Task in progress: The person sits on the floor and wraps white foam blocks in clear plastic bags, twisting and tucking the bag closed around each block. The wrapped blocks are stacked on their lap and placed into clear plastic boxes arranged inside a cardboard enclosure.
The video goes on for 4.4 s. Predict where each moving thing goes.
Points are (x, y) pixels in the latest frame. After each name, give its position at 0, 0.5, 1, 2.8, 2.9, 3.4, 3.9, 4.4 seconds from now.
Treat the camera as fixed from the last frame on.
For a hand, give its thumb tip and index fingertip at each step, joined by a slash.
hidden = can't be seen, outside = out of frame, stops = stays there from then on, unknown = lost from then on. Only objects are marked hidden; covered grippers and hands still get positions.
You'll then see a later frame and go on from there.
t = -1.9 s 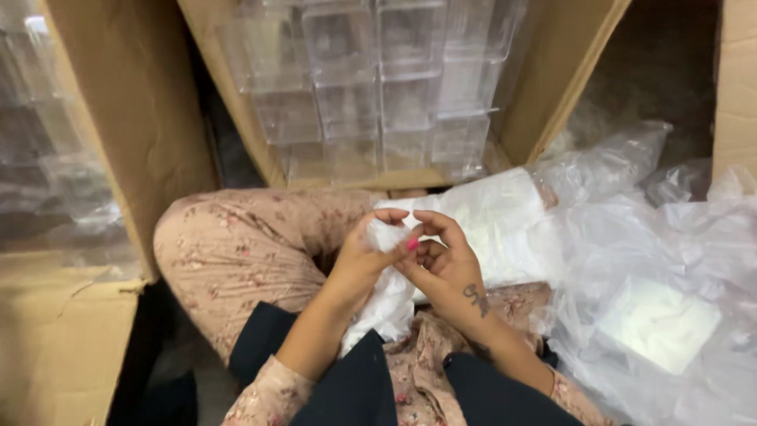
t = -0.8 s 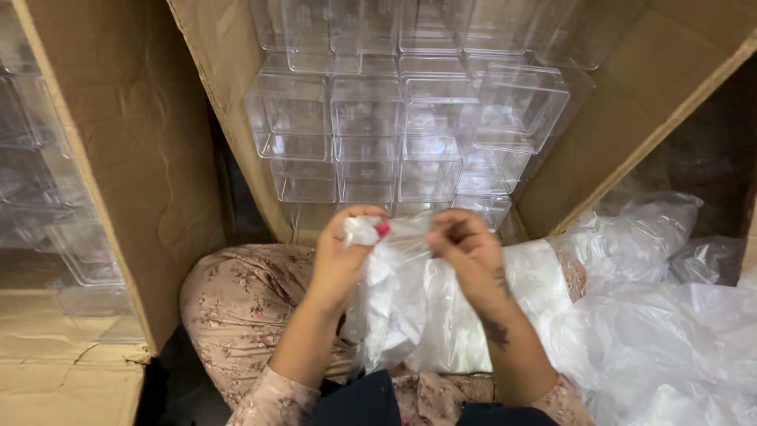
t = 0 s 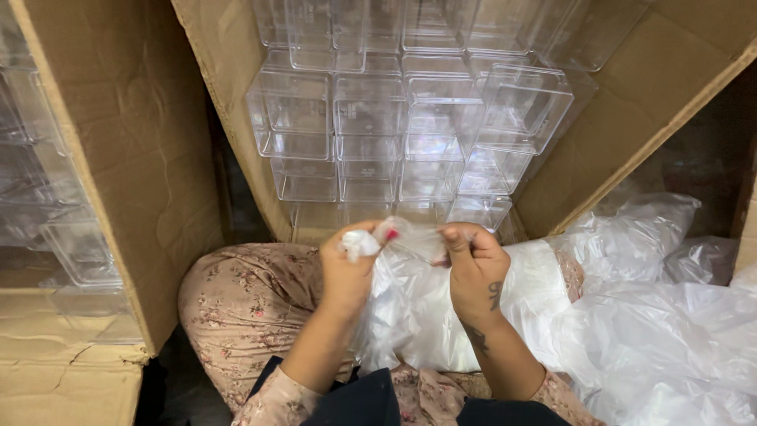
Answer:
bunch of thin translucent plastic bags: (390, 298) (387, 302) (446, 261) (385, 282) (392, 280) (390, 289) (395, 289) (406, 292)
clear plastic bag: (419, 260) (424, 266) (450, 195) hidden hidden hidden hidden hidden
left hand: (388, 233)/(382, 223) (376, 224)/(386, 228) (403, 157)/(426, 163) (401, 229)/(396, 211) (408, 232)/(406, 213) (412, 245)/(398, 237) (413, 235)/(416, 235) (410, 243)/(404, 220)
right hand: (447, 233)/(439, 234) (476, 224)/(457, 252) (434, 100)/(467, 73) unknown

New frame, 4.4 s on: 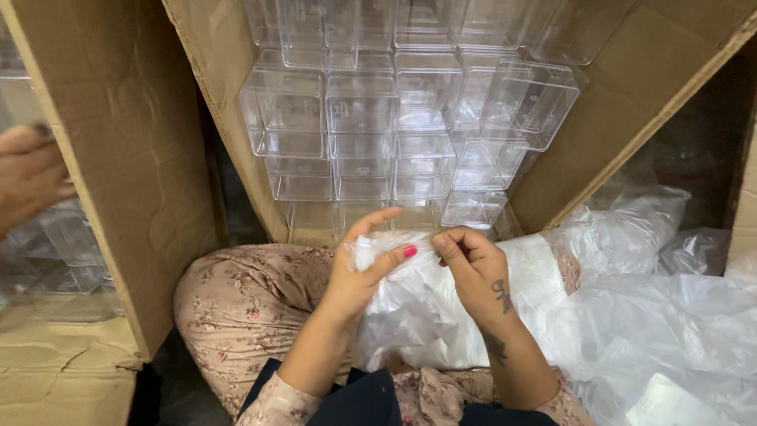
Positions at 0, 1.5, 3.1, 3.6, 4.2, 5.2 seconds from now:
bunch of thin translucent plastic bags: (405, 302) (434, 306) (406, 309) (409, 312) (407, 311) (408, 265)
clear plastic bag: (423, 282) (434, 253) hidden hidden hidden hidden
left hand: (406, 254)/(399, 231) (410, 227)/(436, 234) (391, 259)/(389, 233) (392, 258)/(385, 239) (391, 254)/(389, 245) (339, 157)/(353, 145)
right hand: (437, 243)/(431, 241) (421, 175)/(439, 163) outside (435, 256)/(450, 225) (414, 260)/(410, 254) (409, 114)/(413, 101)

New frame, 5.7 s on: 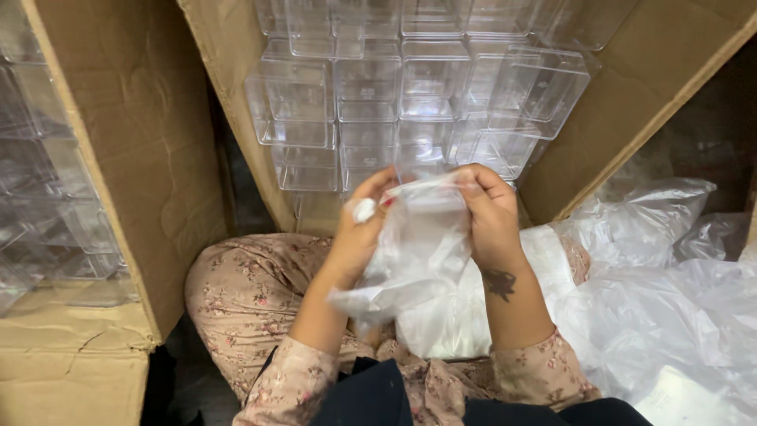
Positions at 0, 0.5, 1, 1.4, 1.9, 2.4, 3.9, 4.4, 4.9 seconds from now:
bunch of thin translucent plastic bags: (390, 270) (388, 275) (404, 285) (410, 293) (417, 290) (415, 278) (391, 285) (408, 301) (421, 296)
clear plastic bag: (420, 243) (551, 310) (731, 403) hidden hidden hidden hidden hidden hidden
clear plastic bag: hidden hidden hidden hidden (425, 261) (407, 226) hidden hidden hidden
left hand: (391, 200)/(392, 184) (386, 239)/(387, 189) (405, 236)/(399, 217) (412, 245)/(411, 231) (381, 219)/(407, 224) (356, 200)/(349, 193) (372, 237)/(375, 193) (428, 236)/(422, 226) (429, 231)/(429, 222)

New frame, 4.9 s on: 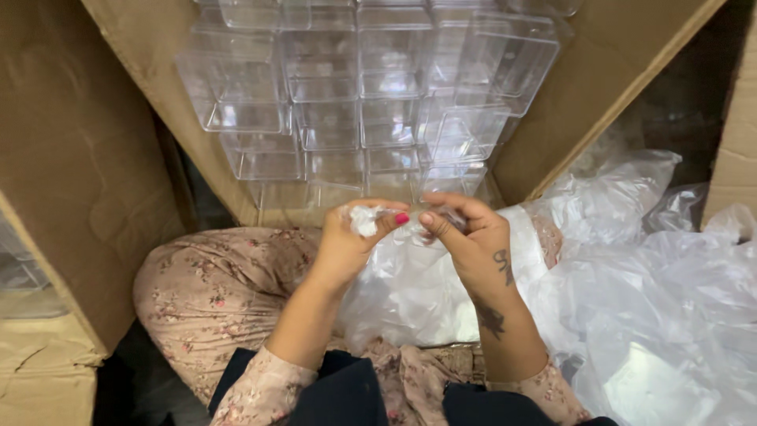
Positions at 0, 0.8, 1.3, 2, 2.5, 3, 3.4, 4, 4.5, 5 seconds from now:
bunch of thin translucent plastic bags: (393, 284) (401, 275) (388, 289) (422, 224) (390, 268) (393, 264) (382, 276) (380, 273) (377, 271) (381, 267)
clear plastic box: (507, 67) (507, 67) (507, 67) (507, 67) (507, 67) (507, 67) (459, 65) (455, 55) stops
clear plastic bag: hidden (447, 259) (460, 292) (511, 124) (563, 230) outside hidden hidden hidden hidden
left hand: (400, 217)/(400, 207) (424, 218)/(422, 202) (398, 208)/(407, 207) (463, 123)/(470, 112) (417, 215)/(419, 191) (389, 214)/(391, 174) (359, 232)/(357, 201) (345, 230)/(345, 212) (354, 225)/(353, 208) (359, 209)/(360, 197)
right hand: (428, 219)/(430, 198) (488, 207)/(492, 195) (538, 184)/(520, 209) (531, 138)/(526, 131) (645, 214)/(630, 235) outside (433, 151)/(511, 100) (431, 136)/(459, 111) (413, 138)/(426, 105) (399, 198)/(401, 183)

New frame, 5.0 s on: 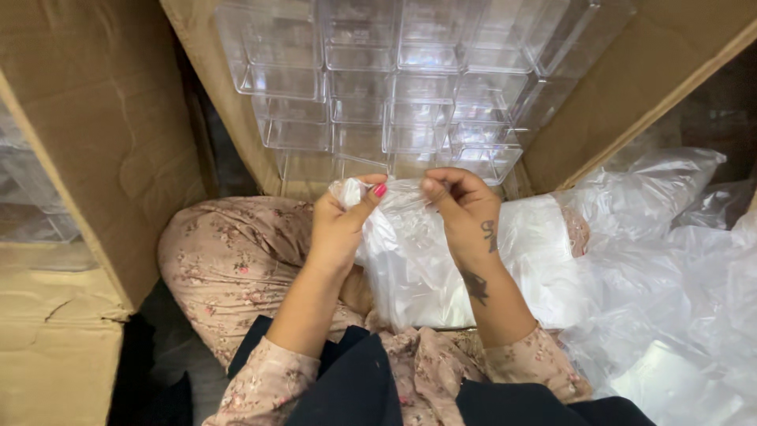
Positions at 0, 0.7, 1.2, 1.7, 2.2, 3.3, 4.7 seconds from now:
bunch of thin translucent plastic bags: (400, 251) (402, 256) (399, 232) (404, 220) (400, 248) (420, 271) (381, 266)
clear plastic bag: hidden (417, 239) (415, 214) (413, 203) (435, 237) (449, 255) outside
left hand: (382, 192)/(383, 179) (397, 204)/(397, 190) (370, 145)/(375, 155) (371, 128)/(378, 114) (383, 171)/(378, 145) (408, 205)/(409, 178) (380, 186)/(361, 164)
right hand: (423, 182)/(427, 168) (435, 181)/(427, 194) (456, 127)/(470, 140) (445, 136)/(431, 146) (463, 168)/(447, 159) (461, 182)/(443, 165) outside

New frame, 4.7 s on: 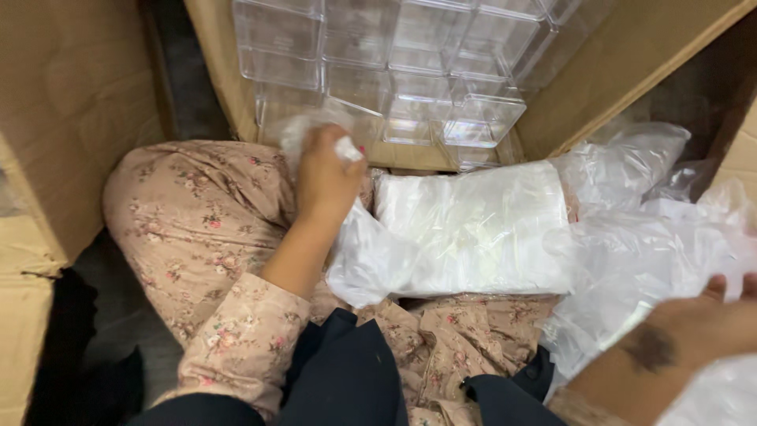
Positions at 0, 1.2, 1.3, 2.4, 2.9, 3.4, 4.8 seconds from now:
bunch of thin translucent plastic bags: (361, 243) (335, 233) (336, 233) (378, 266) (387, 272) (373, 267) (308, 235)
clear plastic box: hidden (365, 117) (365, 119) (408, 177) (406, 192) (398, 197) (409, 141)
crumpled clear plastic bag: (302, 136) (272, 138) (272, 138) (272, 138) (272, 138) (272, 138) (287, 150)
left hand: (364, 157)/(343, 131) (308, 148)/(298, 121) (309, 142)/(296, 120) (420, 219)/(395, 138) (425, 236)/(395, 150) (391, 215)/(386, 164) (295, 179)/(296, 191)
right hand: (749, 270)/(756, 262) (353, 139)/(362, 108) (362, 154)/(364, 116) (421, 233)/(431, 148) (418, 251)/(420, 159) (408, 214)/(414, 151) (358, 236)/(353, 223)

